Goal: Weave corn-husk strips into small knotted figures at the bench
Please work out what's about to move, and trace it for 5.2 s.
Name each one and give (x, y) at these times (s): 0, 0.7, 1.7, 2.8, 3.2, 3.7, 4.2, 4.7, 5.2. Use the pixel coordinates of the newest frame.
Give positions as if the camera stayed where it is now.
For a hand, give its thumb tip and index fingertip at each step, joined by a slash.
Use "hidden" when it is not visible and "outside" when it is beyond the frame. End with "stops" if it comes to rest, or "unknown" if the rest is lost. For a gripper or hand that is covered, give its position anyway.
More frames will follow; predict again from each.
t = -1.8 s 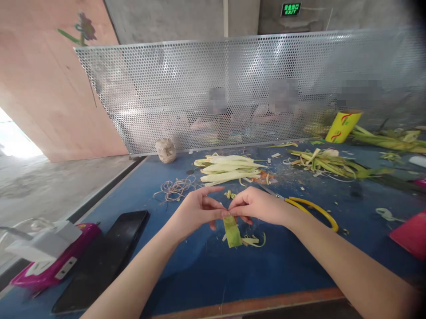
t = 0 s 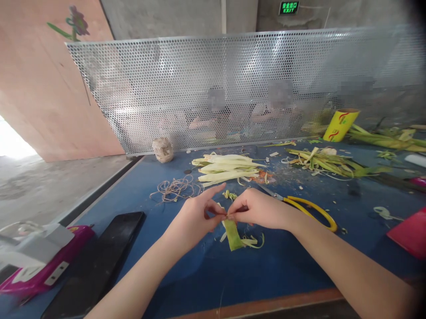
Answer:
wide green corn-husk strip: (232, 235) (230, 228) (227, 222) (230, 220) (229, 223) (228, 224) (227, 221) (225, 221) (228, 227)
left hand: (223, 217)/(226, 188) (218, 214)/(231, 182) (219, 211)/(228, 178) (220, 209)/(213, 169) (223, 213)/(235, 189) (222, 209)/(209, 168) (218, 210)/(211, 170) (215, 209)/(212, 169) (223, 214)/(221, 183)
right hand: (235, 218)/(233, 227) (232, 213)/(238, 226) (222, 205)/(229, 215) (224, 207)/(229, 213) (223, 206)/(230, 214) (228, 211)/(228, 219) (227, 208)/(228, 217) (223, 207)/(227, 216) (226, 212)/(228, 220)

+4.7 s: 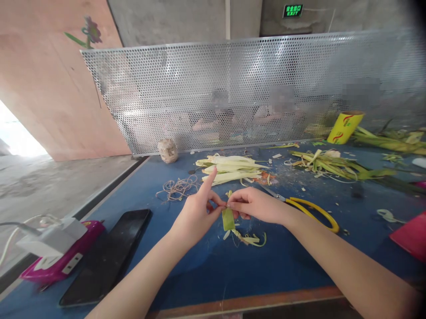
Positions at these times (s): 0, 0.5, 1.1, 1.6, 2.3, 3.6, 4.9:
wide green corn-husk strip: (228, 219) (231, 225) (230, 219) (229, 216) (229, 214) (234, 217) (231, 204)
left hand: (219, 208)/(216, 169) (227, 213)/(225, 183) (232, 207)/(216, 179) (229, 203)/(206, 175) (226, 202)/(212, 169) (225, 207)/(224, 176) (220, 191)/(203, 165)
right hand: (226, 206)/(230, 215) (229, 211)/(231, 219) (230, 206)/(229, 215) (230, 203)/(228, 211) (227, 201)/(233, 212) (227, 204)/(233, 212) (230, 195)/(233, 201)

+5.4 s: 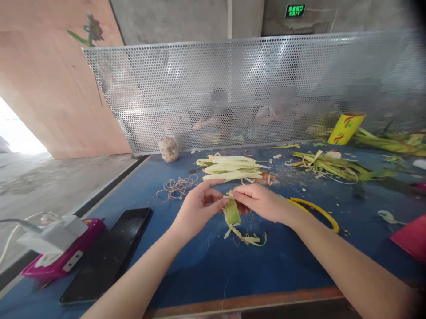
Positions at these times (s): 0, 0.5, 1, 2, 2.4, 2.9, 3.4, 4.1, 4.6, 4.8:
wide green corn-husk strip: (232, 212) (234, 208) (227, 208) (231, 215) (232, 219) (233, 221) (233, 220) (237, 220) (237, 211) (237, 212)
left hand: (231, 201)/(226, 182) (227, 196)/(230, 196) (227, 196)/(229, 201) (229, 201)/(229, 200) (229, 206)/(227, 188) (223, 208)/(224, 172) (222, 206)/(222, 169) (229, 207)/(247, 182) (224, 203)/(219, 165) (224, 206)/(235, 178)
right hand: (230, 195)/(239, 211) (230, 197)/(232, 206) (230, 194)/(234, 205) (231, 201)/(233, 210) (234, 204)/(233, 212) (234, 208)/(238, 217) (232, 207)/(239, 217) (225, 205)/(234, 216) (228, 198)/(230, 210) (228, 199)/(233, 211)

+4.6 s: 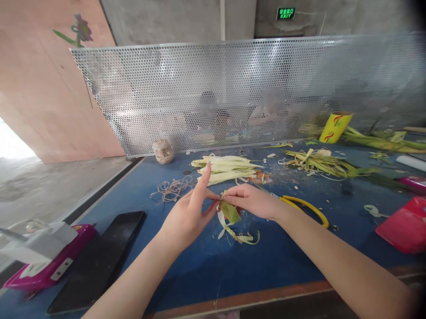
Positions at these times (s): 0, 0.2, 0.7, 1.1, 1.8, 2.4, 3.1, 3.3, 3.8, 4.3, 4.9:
wide green corn-husk strip: (230, 211) (229, 213) (230, 215) (228, 213) (226, 219) (229, 214) (226, 211) (225, 210) stops
left hand: (216, 204)/(209, 166) (217, 206)/(226, 179) (219, 201)/(200, 165) (214, 204)/(204, 166) (220, 209)/(232, 183) (218, 206)/(212, 168) (218, 204)/(219, 172) (217, 205)/(211, 170) (220, 202)/(204, 172) (223, 203)/(208, 174) (224, 202)/(204, 175)

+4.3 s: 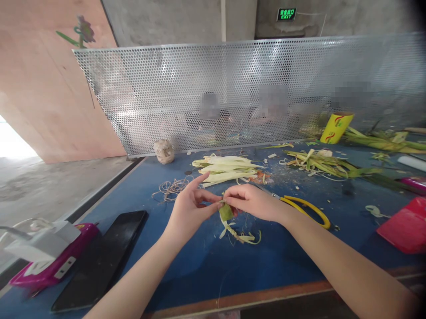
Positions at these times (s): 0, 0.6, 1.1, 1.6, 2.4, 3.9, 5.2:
left hand: (225, 203)/(209, 174) (226, 202)/(205, 175) (224, 201)/(206, 184) (226, 203)/(205, 174) (225, 200)/(210, 179) (224, 204)/(212, 185) (227, 207)/(211, 180)

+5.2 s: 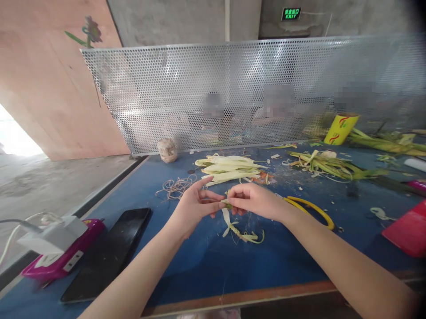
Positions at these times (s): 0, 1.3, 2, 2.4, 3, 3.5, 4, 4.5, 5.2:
wide green corn-husk strip: (226, 203) (229, 196) (231, 201) (230, 199) (232, 184) (232, 180) (236, 179) (224, 192) (227, 190)
pale knotted corn-husk figure: (241, 236) (241, 236) (241, 236) (241, 236) (241, 236) (239, 234) (230, 194) (230, 208) (233, 230)
left hand: (231, 205)/(214, 178) (228, 200)/(192, 153) (223, 213)/(207, 188) (227, 208)/(212, 182) (216, 184)/(197, 166) (230, 222)/(215, 180) (216, 194)/(205, 159) (212, 198)/(217, 178) (235, 215)/(212, 168)
right hand: (226, 203)/(229, 209) (230, 204)/(230, 209) (244, 188)/(235, 178) (235, 207)/(233, 198) (237, 185)/(233, 183) (235, 180)/(233, 180) (236, 177)/(234, 176) (227, 190)/(226, 191) (228, 188)/(226, 190)

